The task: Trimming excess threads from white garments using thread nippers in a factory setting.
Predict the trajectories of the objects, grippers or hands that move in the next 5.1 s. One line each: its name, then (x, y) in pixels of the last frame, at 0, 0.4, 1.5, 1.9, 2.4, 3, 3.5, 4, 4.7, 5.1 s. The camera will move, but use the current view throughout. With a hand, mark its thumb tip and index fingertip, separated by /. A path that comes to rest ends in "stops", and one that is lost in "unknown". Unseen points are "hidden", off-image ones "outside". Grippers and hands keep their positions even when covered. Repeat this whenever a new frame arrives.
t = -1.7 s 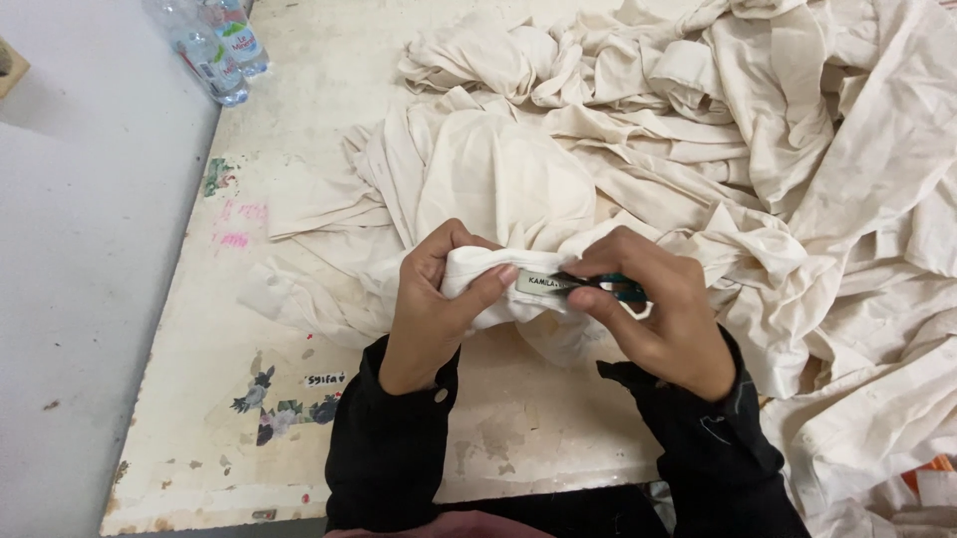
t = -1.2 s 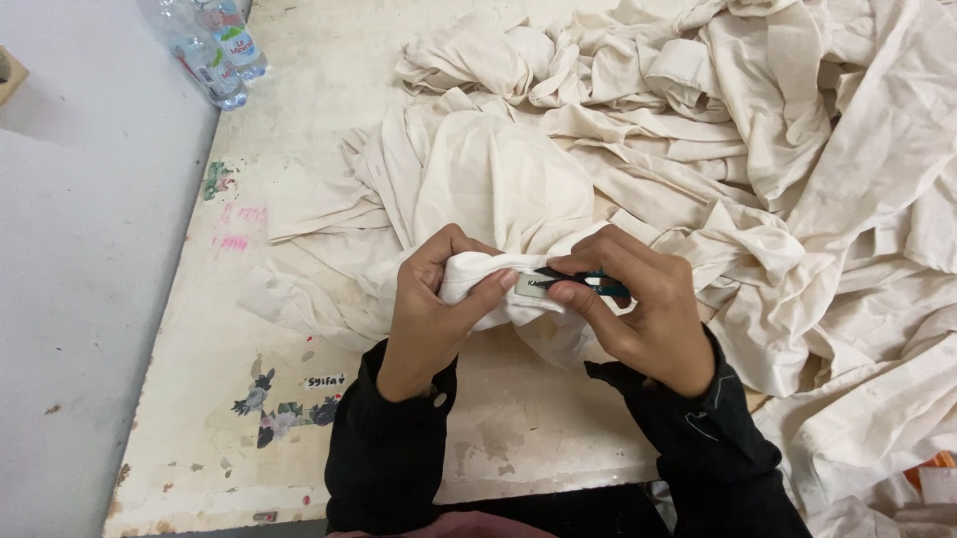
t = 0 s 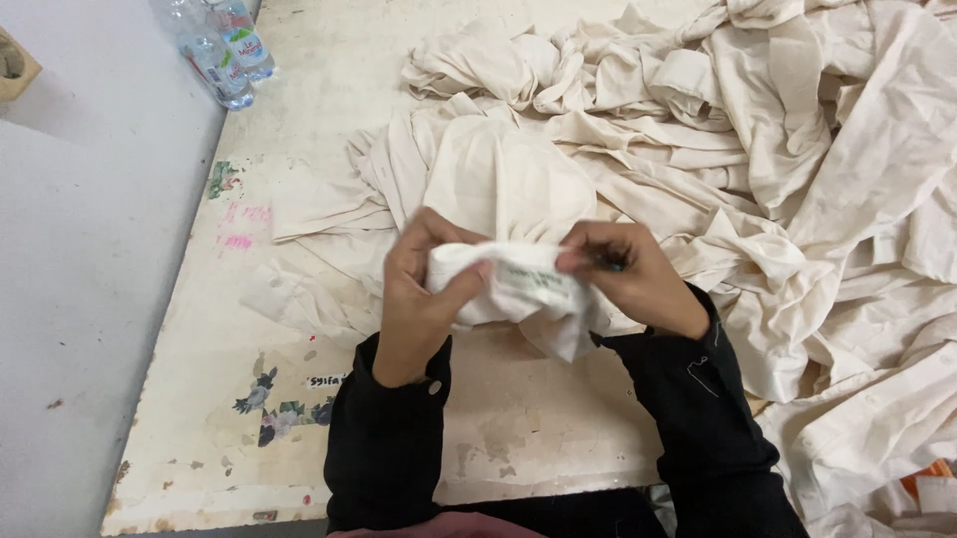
white button-up shirt: (493, 224) (487, 229) (494, 227) (496, 224) (482, 224) (489, 226) (483, 229) (478, 225) (468, 228) (492, 229)
black and teal thread nippers: (610, 259) (596, 264) (629, 242) (635, 244) (645, 248) (613, 266) (598, 265) (578, 278) (595, 259) (788, 200)
left hand: (492, 269)/(466, 254) (552, 289)/(540, 280) (506, 264)/(504, 230) (490, 274)/(477, 199) (521, 250)/(516, 267) (483, 229)/(493, 240) (486, 253)/(493, 255) (483, 254)/(492, 256) (476, 250)/(487, 253) (476, 250)/(477, 250)
right hand: (560, 266)/(547, 260) (537, 270)/(531, 251) (576, 265)/(584, 234) (584, 254)/(582, 239) (594, 229)/(578, 236) (557, 268)/(550, 264) (570, 272)/(575, 237) (549, 280)/(552, 252) (578, 270)/(587, 239) (742, 172)/(768, 168)

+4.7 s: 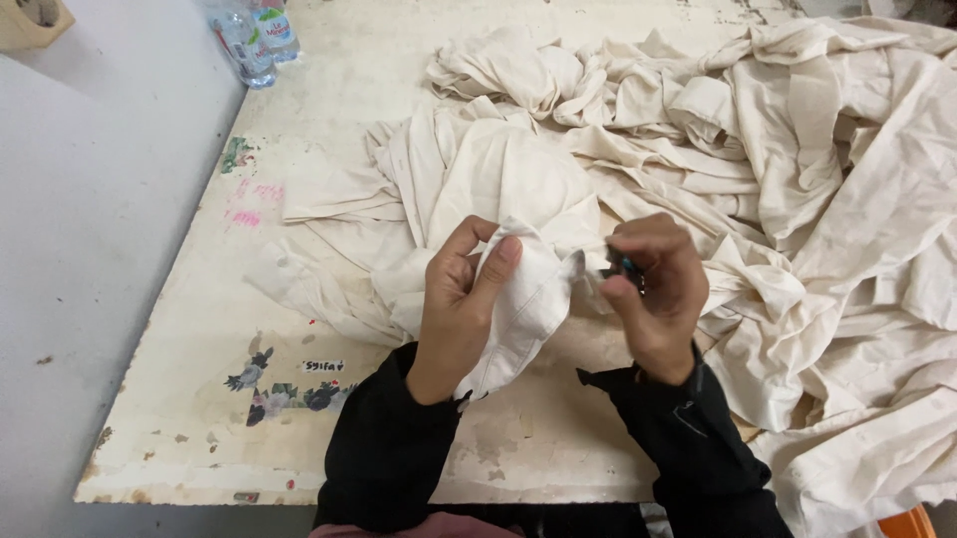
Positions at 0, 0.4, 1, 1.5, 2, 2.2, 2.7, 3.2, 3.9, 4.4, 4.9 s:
white button-up shirt: (501, 224) (516, 230) (567, 228) (561, 277) (515, 302) (448, 265) (390, 228) (493, 257) (486, 286) (501, 300) (565, 410)
black and teal thread nippers: (624, 267) (814, 231) (902, 232) (621, 316) (607, 318) (598, 274) (906, 270) (806, 298) (691, 330) hidden hidden
left hand: (508, 246)/(516, 251) (497, 249)/(499, 249) (489, 252)/(449, 283) (541, 238)/(565, 212) (485, 207)/(531, 204) (281, 160)/(334, 105) outside (257, 220)/(214, 184) (406, 371)/(390, 314) (307, 338)/(302, 337) (404, 535)/(417, 469)
right hand: (606, 276)/(616, 247) (771, 199)/(796, 198) (871, 207)/(867, 208) (564, 312)/(626, 222) (527, 342)/(542, 283) (561, 275)/(580, 250) (861, 257)/(881, 253) (823, 180)/(847, 170) (655, 328)/(676, 354) unknown

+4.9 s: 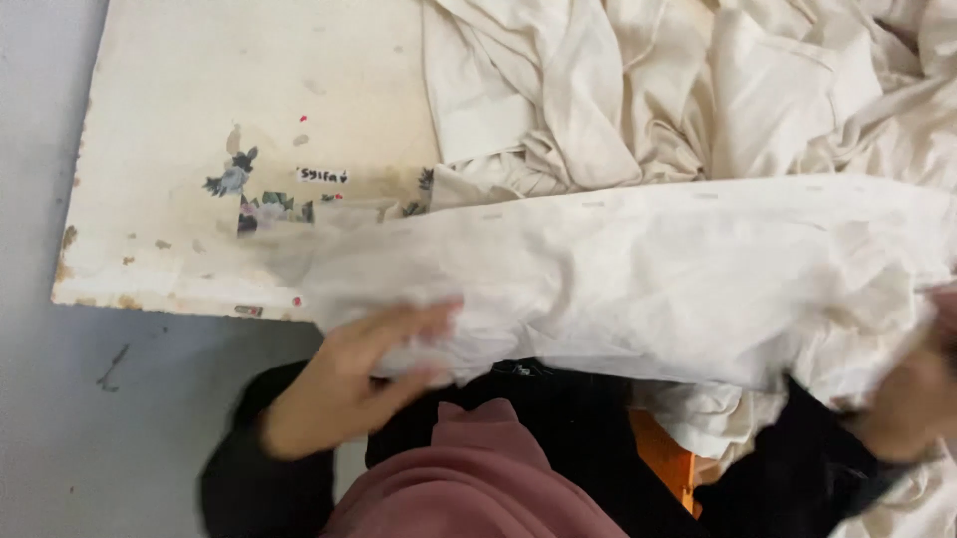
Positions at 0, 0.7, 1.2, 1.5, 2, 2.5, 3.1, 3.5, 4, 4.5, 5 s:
white button-up shirt: (628, 247) (550, 250) (579, 266) (545, 267) (576, 228) (575, 217) (604, 227) (596, 222) (606, 200) stops
black and teal thread nippers: hidden (663, 217) (538, 267) (774, 224) (852, 231) (915, 279) (852, 285) (767, 261) (738, 194) (771, 207) (682, 202)
left hand: (438, 366)/(452, 299) (310, 276)/(312, 283) (355, 263)/(359, 303) (242, 189)/(221, 229) (143, 115)/(186, 150) (103, 151)/(115, 153) (281, 143)/(255, 167) (676, 285)/(700, 169) (641, 182)/(619, 189) (621, 190)/(619, 206) (628, 197)/(619, 216)
right hand: (886, 289)/(917, 268) (639, 206)/(632, 180) (490, 304)/(480, 276) (702, 242)/(706, 220) (890, 189)/(861, 208) (915, 251)/(897, 249) (788, 283)/(851, 241) (722, 237)/(703, 249) (681, 190)/(656, 162) (696, 186)/(724, 162) (658, 201)/(659, 180)

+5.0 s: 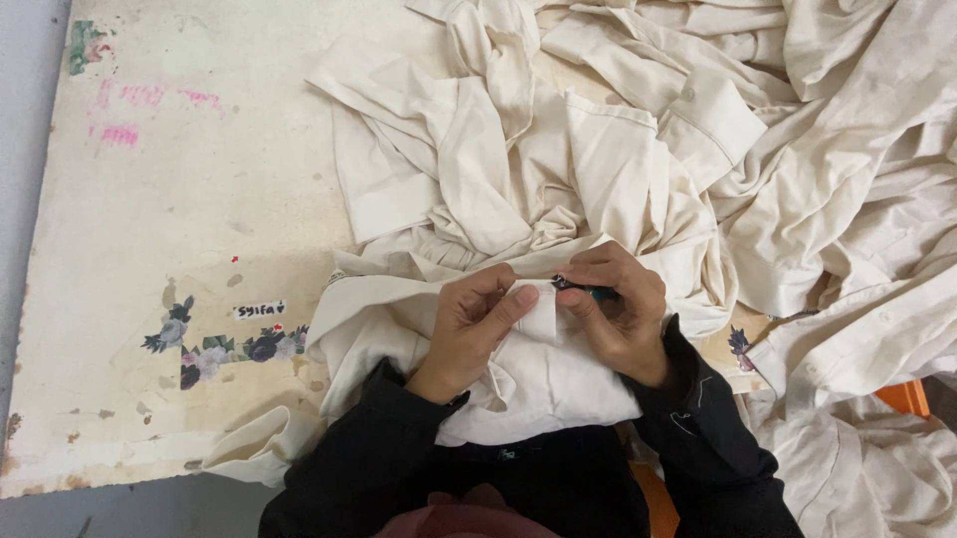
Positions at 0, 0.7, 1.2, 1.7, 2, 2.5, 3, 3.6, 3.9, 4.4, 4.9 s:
white button-up shirt: (516, 299) (529, 312) (511, 251) (507, 255) (480, 313) (467, 275) (457, 327) (483, 305) (492, 299) (468, 314) (457, 313)
black and teal thread nippers: (585, 288) (897, 300) (621, 272) (860, 326) (585, 318) (400, 299) (510, 441) (496, 386) (487, 395) (445, 377) (440, 368)
left hand: (536, 290)/(534, 307) (462, 286)/(429, 231) (401, 286)/(404, 246) (298, 391)/(294, 334) (325, 305)/(257, 277) (176, 280)/(211, 239) (174, 311)/(120, 309) (393, 389)/(390, 383) (425, 355)/(414, 362) (377, 376)/(402, 388) (334, 417)/(363, 419)
right hand: (560, 292)/(560, 270) (868, 242)/(947, 275) (614, 264)/(610, 257) (805, 321)/(788, 286) (556, 325)/(546, 281) (381, 322)/(368, 298) (507, 459)/(481, 434) (482, 390)/(454, 369) (489, 396)/(454, 375) (427, 391)/(435, 357) (418, 385)/(419, 355)

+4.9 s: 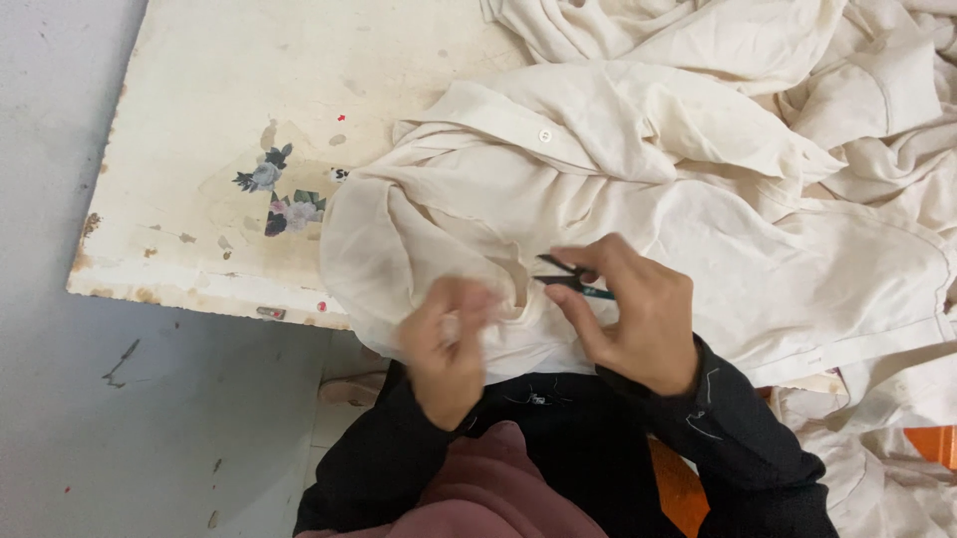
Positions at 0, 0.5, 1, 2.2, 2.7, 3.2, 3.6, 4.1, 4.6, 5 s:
white button-up shirt: (610, 224) (592, 235) (623, 236) (611, 272) (655, 11) (668, 220) (616, 214) (624, 219) (637, 225) (646, 206)
black and teal thread nippers: (573, 278) (691, 262) (634, 349) (913, 299) (869, 247) (821, 191) (782, 146) (866, 226) outside (517, 188)
left hand: (465, 294)/(480, 308) (357, 272)/(361, 261) (360, 281)/(306, 267) (417, 257)/(387, 242) unknown
right hand: (544, 289)/(553, 259) (660, 222)/(698, 207) (596, 335)/(599, 306) (817, 317)/(834, 301) outside outside (759, 135)/(782, 121) unknown

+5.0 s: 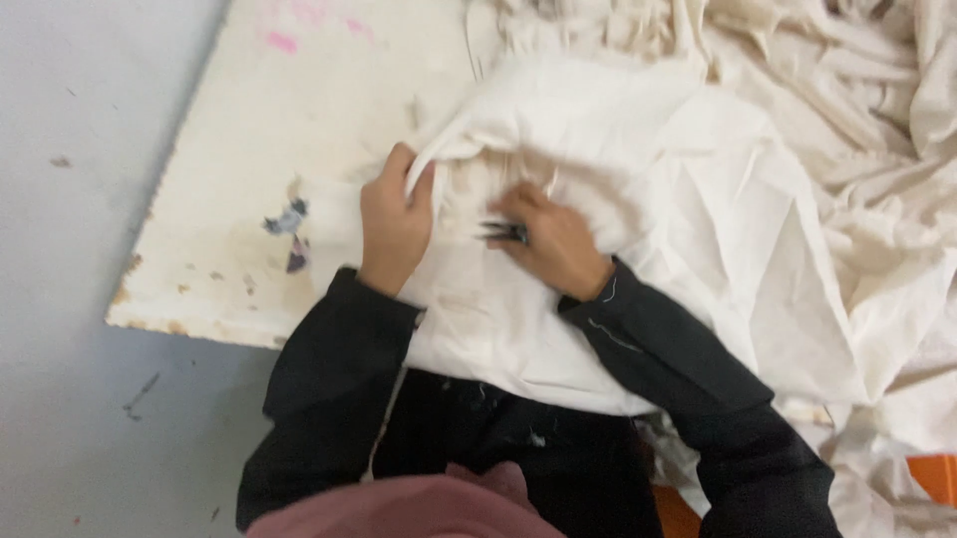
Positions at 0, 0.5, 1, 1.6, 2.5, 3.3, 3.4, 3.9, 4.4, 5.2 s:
white button-up shirt: (621, 247) (604, 260) (586, 259) (580, 256) (587, 256) (600, 281) (599, 292) (677, 236) (628, 280) (658, 284)
black and teal thread nippers: (507, 232) (538, 433) (512, 427) (530, 309) (742, 250) (905, 306) (927, 314) outside (800, 348) (723, 301)
left hand: (432, 164)/(422, 173) (366, 145)/(350, 165) (507, 309)/(485, 308) (483, 308)/(477, 298) (504, 444)/(514, 445) (389, 349)/(386, 332) (450, 272)/(436, 237) (343, 121)/(377, 119) (563, 220)/(581, 192) (620, 290)/(587, 298)
right hand: (509, 242)/(501, 215) (530, 403)/(506, 384) (513, 397)/(489, 393) (522, 318)/(522, 300) (689, 233)/(744, 208) (884, 284)/(923, 247) (824, 268)/(863, 229) outside (737, 330)/(728, 298) (694, 308)/(733, 262)

